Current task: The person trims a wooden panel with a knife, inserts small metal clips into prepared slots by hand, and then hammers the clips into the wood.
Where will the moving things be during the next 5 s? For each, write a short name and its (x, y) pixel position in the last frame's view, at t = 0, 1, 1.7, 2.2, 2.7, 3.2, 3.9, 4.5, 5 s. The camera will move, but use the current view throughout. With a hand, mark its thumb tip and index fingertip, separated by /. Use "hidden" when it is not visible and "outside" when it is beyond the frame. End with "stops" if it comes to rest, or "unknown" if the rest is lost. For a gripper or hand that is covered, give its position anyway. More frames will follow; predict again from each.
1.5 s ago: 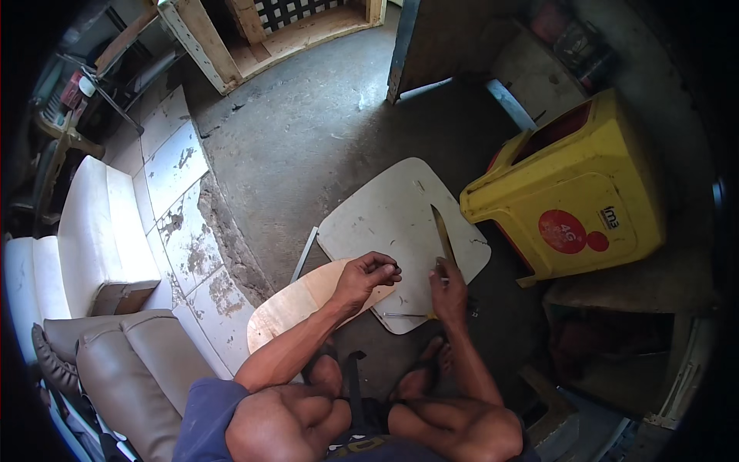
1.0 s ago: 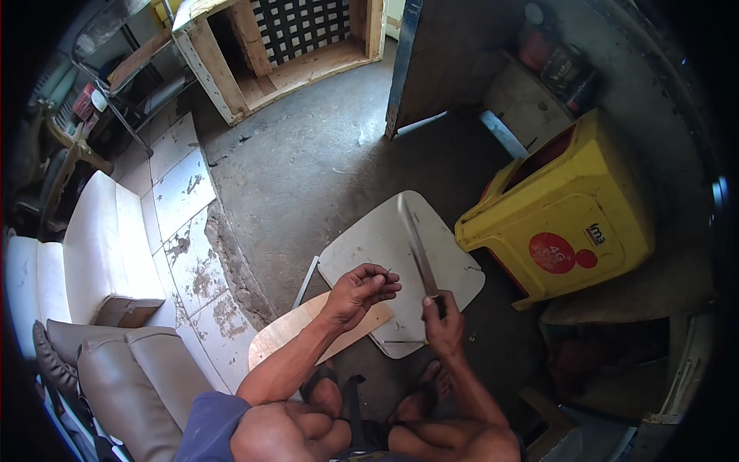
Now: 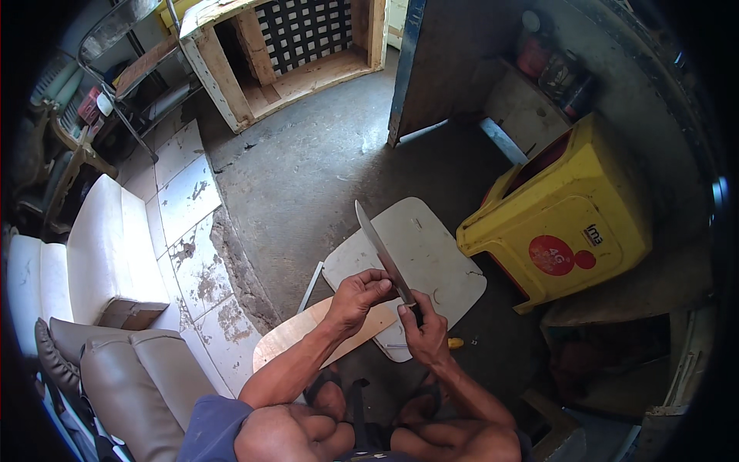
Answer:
long knife with black handle: (390, 263) (356, 269) (392, 257) (379, 258) (386, 261) (395, 262) (378, 266) (444, 280) (442, 286)
small metal clip: (391, 283) hidden (393, 280) (389, 281) (393, 284) (392, 283) (389, 283) (373, 320) (375, 322)
left hand: (387, 282)/(392, 277) (351, 244)/(371, 273) (394, 280)/(407, 278) (387, 278)/(395, 281) (388, 282)/(399, 288) (383, 281)/(395, 282) (382, 281)/(390, 282) (375, 324)/(377, 316) (376, 323)/(377, 317)
right hand: (403, 309)/(409, 295) (372, 314)/(368, 318) (399, 312)/(397, 310) (393, 310)/(401, 297) (397, 311)/(400, 304) (402, 311)/(405, 304) (396, 310)/(402, 301) (446, 310)/(454, 295) (445, 318)/(453, 299)

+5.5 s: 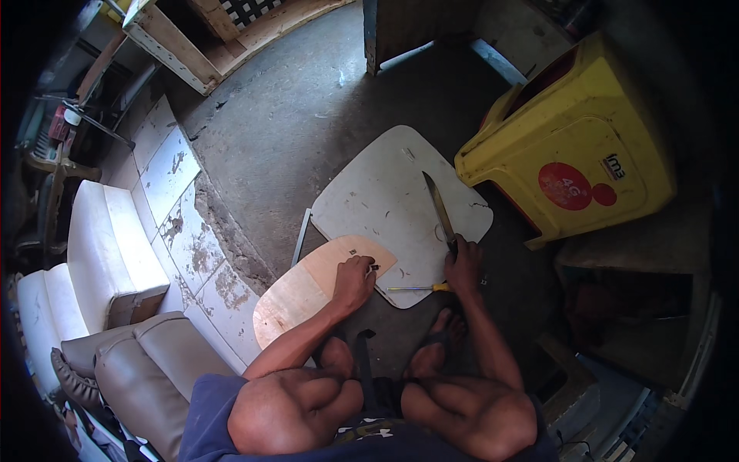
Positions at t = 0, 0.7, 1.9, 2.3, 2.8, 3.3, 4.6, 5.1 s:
long knife with black handle: (445, 219) (445, 219) (447, 220) (446, 224) (464, 249) (433, 296) (421, 303) (415, 299)
right hand: (452, 256)/(459, 235) (452, 256)/(459, 235) (451, 272)/(455, 251) (454, 272)/(460, 252) (482, 287)/(487, 266) (470, 328)/(464, 304) (453, 332)/(444, 307) (445, 330)/(435, 305)

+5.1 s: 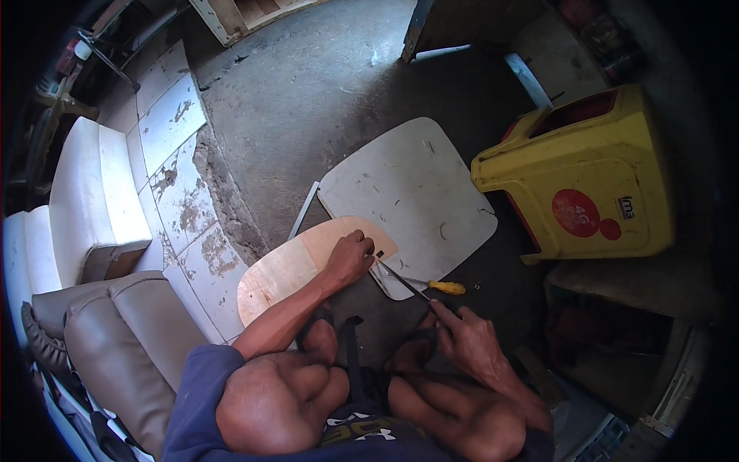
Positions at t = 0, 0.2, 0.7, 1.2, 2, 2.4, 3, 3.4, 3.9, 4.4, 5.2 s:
long knife with black handle: (418, 293) (418, 293) (415, 292) (414, 291) (402, 276) (385, 263) (391, 280) (401, 291) (393, 285) (401, 293) (399, 287)
left hand: (371, 259)/(369, 254) (371, 259)/(368, 253) (371, 258)/(368, 254) (371, 258)/(368, 253) (346, 234)/(334, 218) (354, 238)/(337, 228) (355, 240)/(340, 229) stops
right hand: (443, 328)/(437, 302) (444, 328)/(437, 303) (439, 325)/(431, 301) (439, 325)/(430, 300) (436, 312)/(426, 279) (403, 339)/(411, 281) (418, 345)/(413, 301) (426, 347)/(417, 306) (413, 340)/(406, 298) (421, 335)/(414, 301) (417, 327)/(416, 296)

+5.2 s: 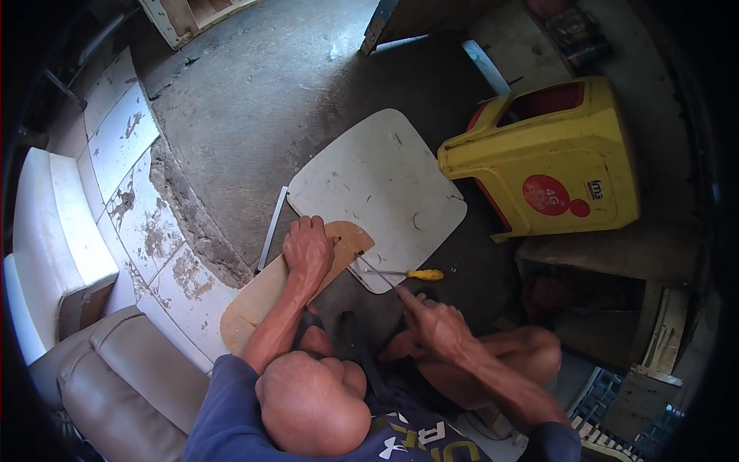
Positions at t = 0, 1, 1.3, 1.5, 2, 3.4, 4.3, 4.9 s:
long knife with black handle: (393, 286) (380, 291) (438, 253) (448, 229) (452, 239) stops
curved plywood panel: (293, 283) (291, 284) (289, 283) (298, 280) (280, 283) (332, 277) (351, 181) (356, 161)
small metal clip: (359, 254) (359, 254) (359, 254) (359, 254) (359, 254) (403, 264) (430, 280) (419, 272)
left hand: (333, 241)/(319, 229) (329, 240)/(314, 230) (322, 237)/(303, 230) (312, 225)/(296, 220) (284, 217)/(260, 223) (341, 240)/(313, 233) (349, 286)/(348, 291) (362, 289)/(355, 302)
right hand: (410, 319)/(404, 289) (401, 321)/(403, 292) (472, 284)/(463, 250) (473, 247)/(467, 229) (374, 260)/(370, 247) (404, 247)/(390, 236) (435, 277)/(428, 268) (428, 267)/(419, 260)

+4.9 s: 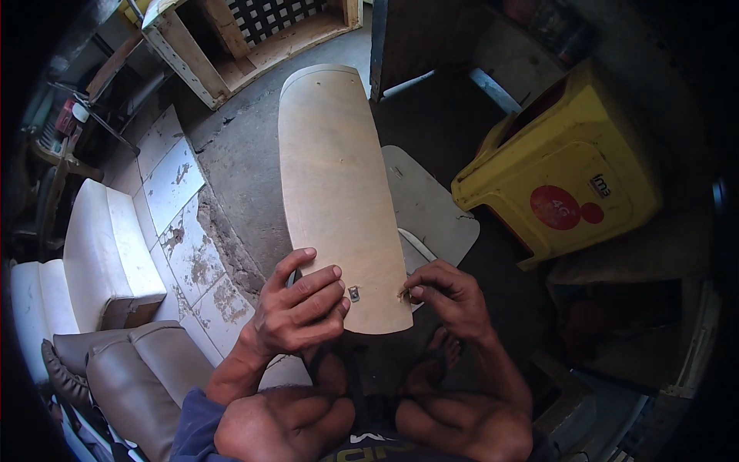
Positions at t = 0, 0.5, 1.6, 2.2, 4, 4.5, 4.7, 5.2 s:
curved plywood panel: (338, 196) (339, 204) (345, 197) (335, 230) (335, 230) (323, 185) (328, 167) (333, 156)
small metal clip: (405, 293) hidden (409, 283) (387, 315) (398, 284) (390, 257) stops
left hand: (341, 303)/(332, 313) (340, 302)/(335, 310) (349, 286)/(346, 291) (377, 321)/(378, 303) (354, 292)/(348, 296) (348, 270)/(345, 259) (352, 270)/(348, 254) (353, 272)/(351, 256)
right hand: (418, 290)/(410, 283) (412, 307)/(403, 293) (418, 284)/(410, 276) (395, 311)/(389, 307) (395, 285)/(398, 280) (399, 261)/(402, 254) stops

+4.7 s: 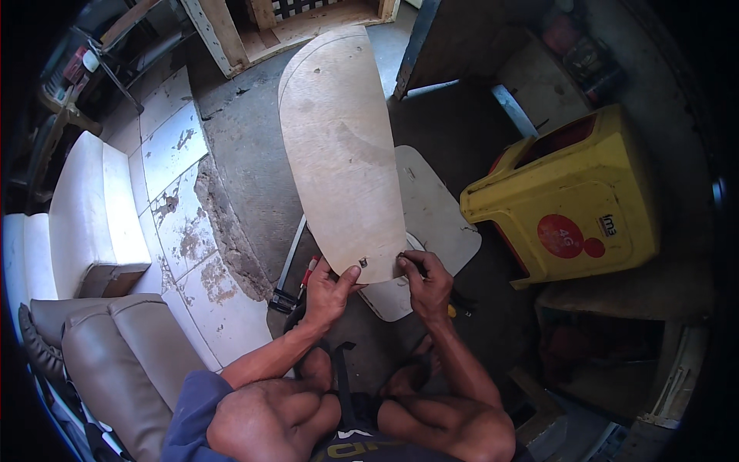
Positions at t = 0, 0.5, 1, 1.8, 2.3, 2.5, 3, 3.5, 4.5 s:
curved plywood panel: (344, 157) (352, 147) (360, 148) (368, 148) (406, 143) (423, 148) (370, 117) (384, 119) (387, 137)
small metal clip: (401, 258) (401, 260) (402, 261) (398, 262) (403, 262) (403, 264) (412, 266) (420, 268) (411, 266)
left hand: (356, 267)/(352, 250) (358, 270)/(357, 253) (360, 272)/(360, 254) (361, 273)/(360, 254) (367, 273)/(369, 252) (369, 278)/(371, 259) (349, 267)/(351, 243) (354, 269)/(356, 244) (357, 269)/(357, 241)
right hand: (405, 260)/(409, 253) (406, 262)/(408, 256) (407, 263)/(409, 257) (403, 265)/(406, 258) (407, 266)/(412, 260) (405, 268)/(410, 263) (420, 270)/(422, 253) (423, 272)/(419, 250) (413, 261)/(404, 259)

